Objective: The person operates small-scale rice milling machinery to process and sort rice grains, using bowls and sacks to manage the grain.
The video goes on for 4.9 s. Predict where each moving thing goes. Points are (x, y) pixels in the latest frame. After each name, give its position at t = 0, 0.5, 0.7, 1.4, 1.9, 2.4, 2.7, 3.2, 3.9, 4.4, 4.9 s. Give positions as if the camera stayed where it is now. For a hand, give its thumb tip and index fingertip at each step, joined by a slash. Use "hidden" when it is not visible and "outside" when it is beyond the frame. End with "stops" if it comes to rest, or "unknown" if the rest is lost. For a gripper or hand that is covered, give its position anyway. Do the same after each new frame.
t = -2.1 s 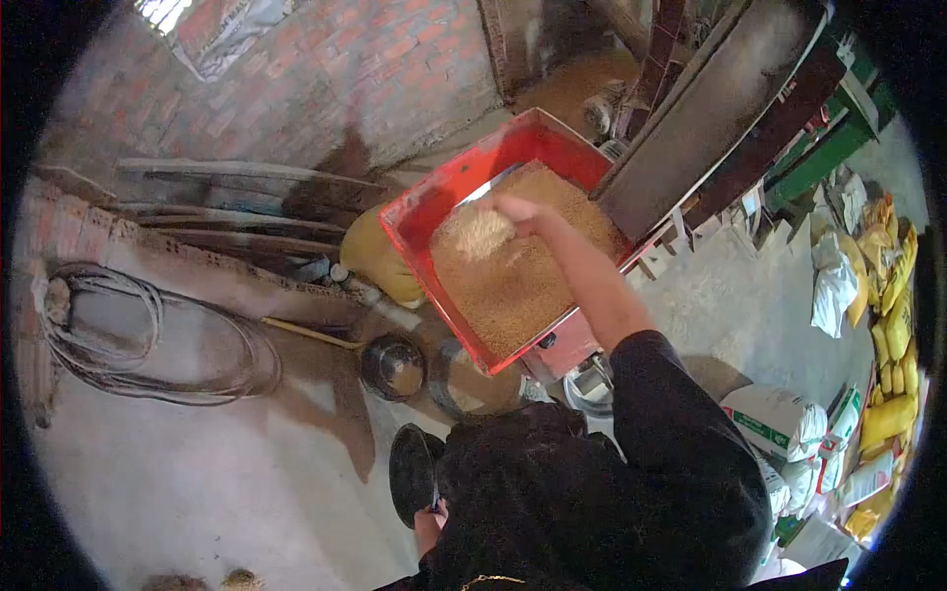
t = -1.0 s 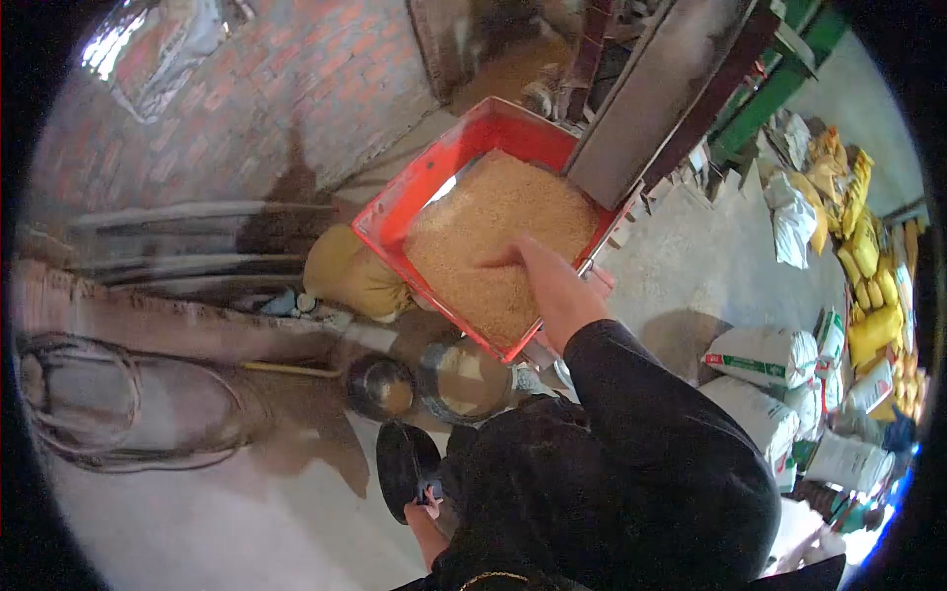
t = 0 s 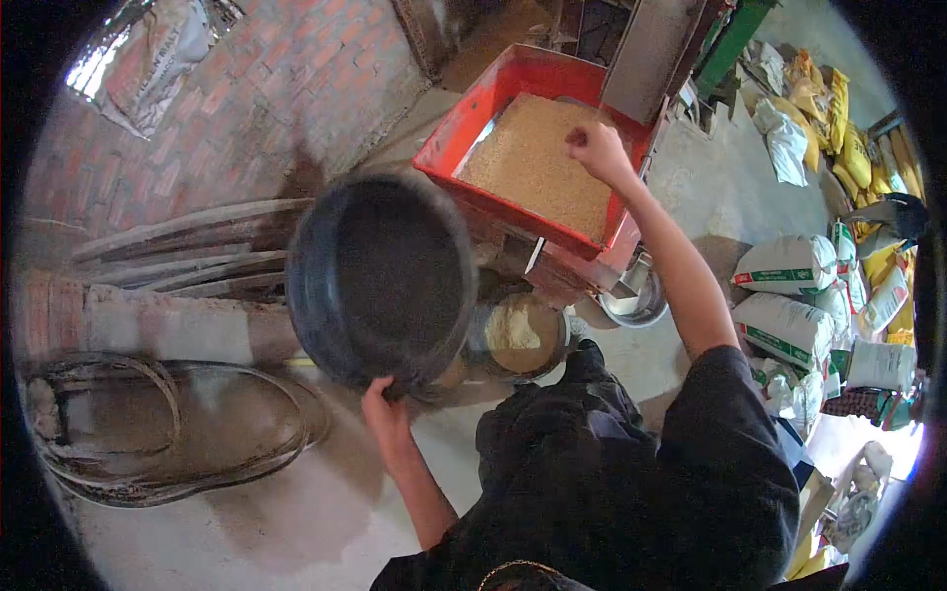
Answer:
black plastic basin: (382, 281) (707, 110) (774, 138) (793, 148) (800, 150) (795, 161) (795, 161) (811, 190) (775, 157) (775, 166) (788, 236)
left hand: (388, 382)/(382, 371) (608, 80)/(595, 79) (547, 124)/(527, 126) (576, 170)/(566, 176) (509, 191)/(490, 204) (562, 179)/(563, 192) (548, 120)/(556, 125) (564, 143)/(546, 143) (557, 122)/(566, 127) (543, 143)/(541, 124) (535, 163)/(534, 147)
right hand: (575, 142)/(573, 132) (757, 211)/(752, 198) (796, 225)/(794, 219) (813, 218)/(810, 217) (821, 215)/(819, 214) (812, 224)/(807, 223) (811, 224)/(804, 221) (816, 253)/(811, 251) (784, 229)/(780, 226) (777, 243)/(778, 238) (786, 301)/(787, 300)

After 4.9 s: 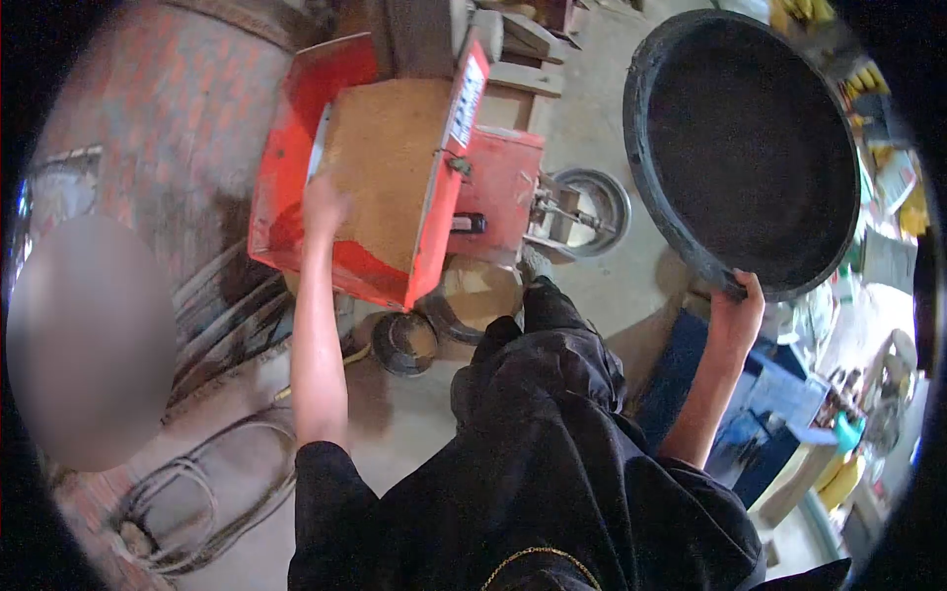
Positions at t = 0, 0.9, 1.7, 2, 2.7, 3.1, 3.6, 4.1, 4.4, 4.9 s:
black plastic basin: (743, 155) (629, 275) (588, 229) (589, 234) (580, 217) stops
stainless steel basin: (584, 213) (584, 213) (584, 213) (609, 203) (629, 310) (625, 323) (677, 319) (860, 422) (850, 504) (813, 547)
left hand: (344, 188)/(339, 168) (557, 312)/(555, 301) (561, 261)/(559, 259) (557, 269)/(556, 268) (557, 248)/(557, 247) (581, 268)/(575, 275) (693, 298)/(694, 267) unknown
right hand: (737, 271)/(738, 267) (633, 312)/(650, 313) (619, 239)/(624, 251) (603, 253)/(601, 254) (630, 353)/(629, 354) (630, 374)/(629, 375) (695, 407)/(688, 401) (801, 506)/(803, 494) (795, 524)/(792, 510) (807, 520)/(802, 493)

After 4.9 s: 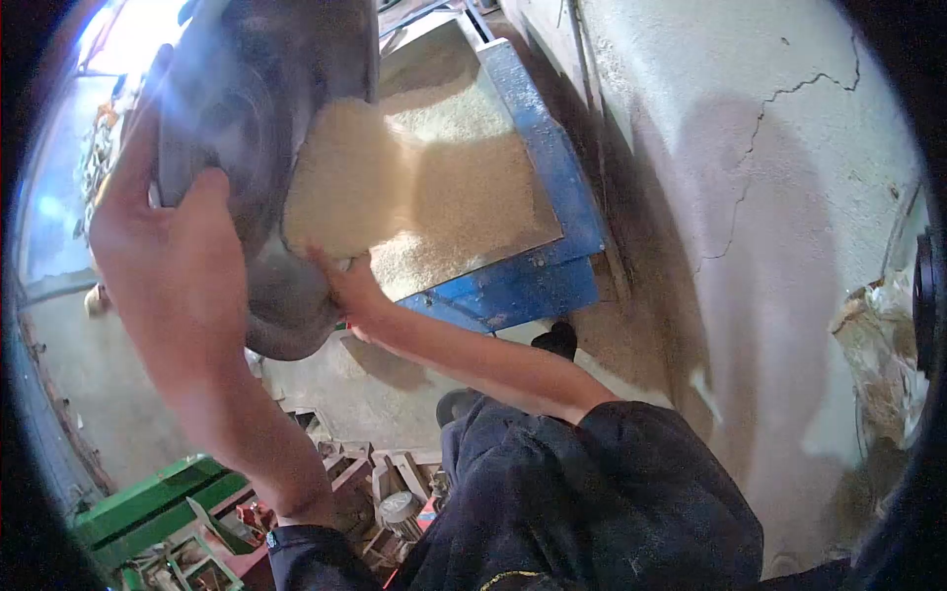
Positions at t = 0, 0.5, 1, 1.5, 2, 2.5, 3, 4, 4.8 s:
black plastic basin: (456, 406) (456, 406) (456, 406) (456, 406) (456, 406) (483, 410) (518, 348) (495, 485) (215, 320)
stainless steel basin: (266, 170) (278, 150) (216, 268) (496, 474) (456, 425) (445, 425) (467, 416) hidden (468, 423)
left hand: (205, 176)/(185, 84) (197, 235)/(165, 128) (129, 358)/(94, 322) (443, 519)/(460, 508) (488, 433)/(496, 425) (479, 394)/(488, 393) (490, 338)/(492, 327) (436, 451)/(444, 446) (405, 374)/(435, 376)
right hand: (313, 243)/(347, 239) (283, 251)/(356, 225) (323, 301)/(378, 263) (452, 474)/(474, 468) (412, 421)/(414, 417) (420, 437)/(423, 436) (438, 415)/(441, 420) (440, 508)/(453, 508) (237, 421)/(186, 403)

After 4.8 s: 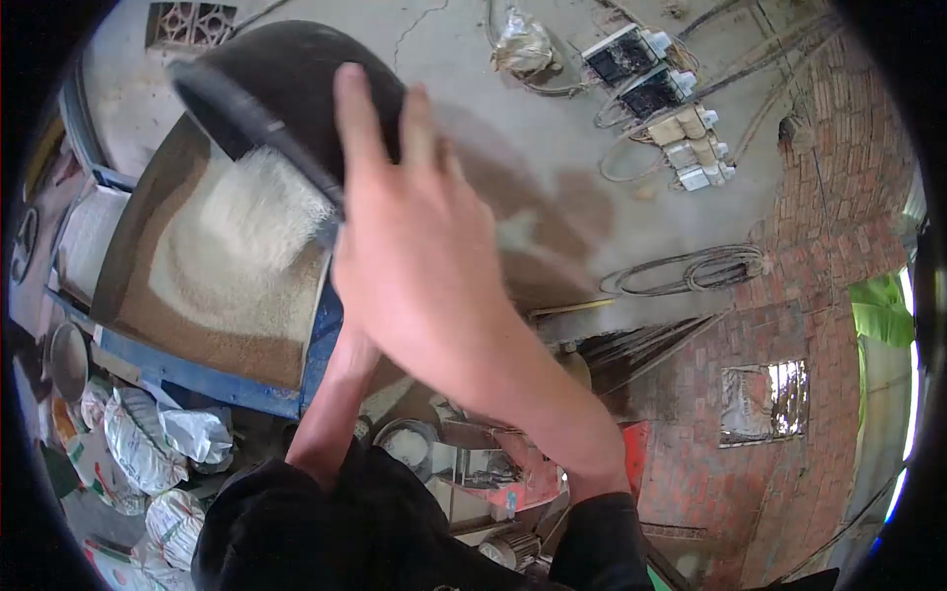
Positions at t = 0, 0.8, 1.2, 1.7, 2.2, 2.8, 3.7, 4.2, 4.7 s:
black plastic basin: (289, 111) (495, 191) (498, 368) (424, 439) (423, 451) (408, 454) stops
stainless steel basin: (404, 448) (404, 448) (404, 448) (404, 448) (393, 432) (366, 385) (431, 313) (311, 138) (366, 76)
left hand: (365, 244)/(378, 225) (365, 233)/(341, 210) (423, 364)/(431, 335) (401, 423)/(393, 415) (370, 427)/(366, 423) (338, 405)/(330, 396) (295, 454)/(253, 425) (247, 216)/(288, 78) (427, 173)/(473, 104)
right hand: (385, 209)/(388, 85) (530, 290)/(541, 257) (415, 429)/(409, 425) (387, 487)/(385, 487) (399, 485)/(399, 484) (388, 476)/(385, 475) (492, 302)/(499, 282) (271, 193)/(221, 177) (229, 194)/(178, 185)

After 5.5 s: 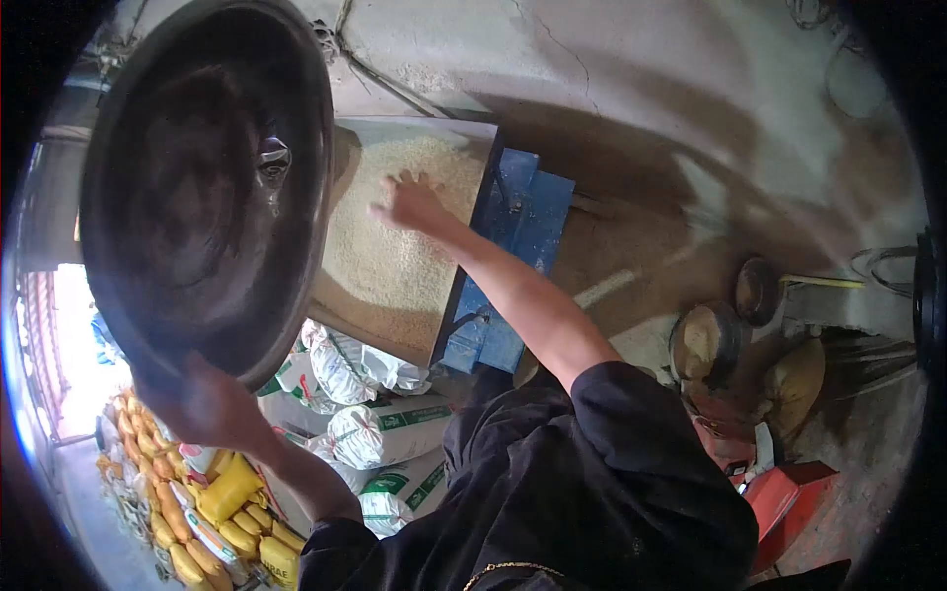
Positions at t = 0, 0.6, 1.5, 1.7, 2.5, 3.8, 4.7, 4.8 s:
black plastic basin: (613, 414) (613, 414) (613, 414) (613, 414) (613, 414) (564, 345) (575, 367) (522, 341)
stainless steel basin: (207, 192) (203, 305) (210, 287) (272, 271) (587, 415) (604, 409) stops
left hand: (178, 349)/(135, 351) (187, 380)/(164, 374) (189, 367)/(161, 357) (200, 386)/(161, 356) (609, 377)/(609, 371) (526, 365)/(526, 359) (461, 448)/(453, 420) (408, 444)/(391, 409)
right hand: (375, 212)/(392, 175) (416, 205)/(420, 193) (368, 243)/(385, 221) (408, 282)/(456, 235) (567, 460)/(567, 460) (581, 433)/(577, 430) (651, 464)/(668, 433) (634, 438)/(646, 400)

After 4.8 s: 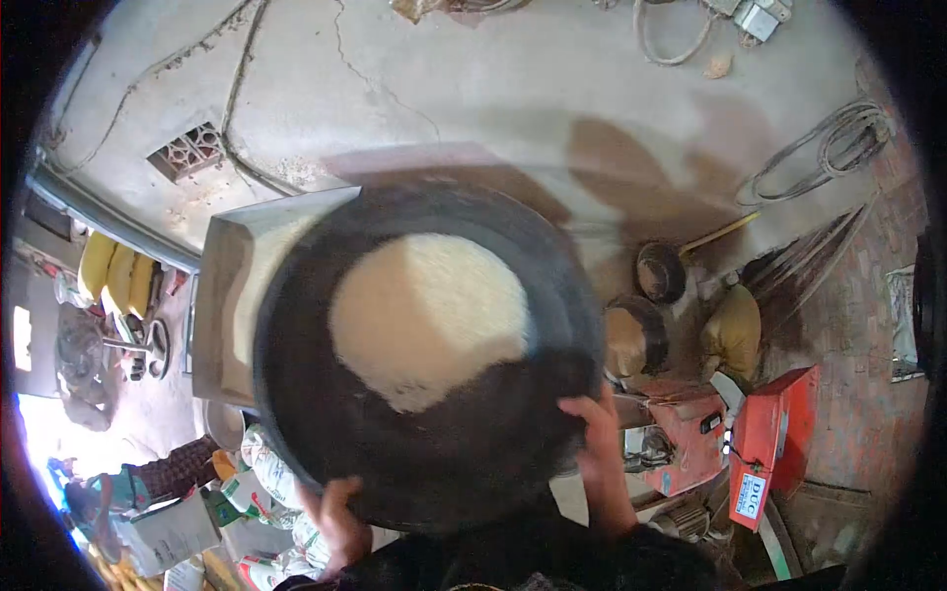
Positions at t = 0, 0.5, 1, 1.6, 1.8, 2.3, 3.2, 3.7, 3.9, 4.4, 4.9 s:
black plastic basin: (426, 358) (191, 317) (190, 278) (204, 261) (190, 287) (371, 434) (636, 441) (577, 411) (555, 405) (557, 442) (564, 456)
left hand: (350, 487)/(324, 458) (144, 423)/(78, 395) (140, 287)/(91, 248) (150, 250)/(121, 164) (110, 323)/(54, 245) (164, 445)/(98, 372) (588, 411)/(594, 369) (521, 374)/(522, 354) (523, 378)/(523, 365) (569, 407)/(570, 400) (538, 422)/(536, 412)
right hand: (569, 404)/(566, 368) (294, 285)/(289, 286) (270, 309)/(298, 341) (242, 348)/(280, 343) (241, 338)/(256, 336) (428, 385)/(437, 337) (633, 504)/(648, 489) (593, 459)/(602, 456) (566, 449)/(566, 449) (527, 487)/(528, 486) (552, 480)/(558, 479)

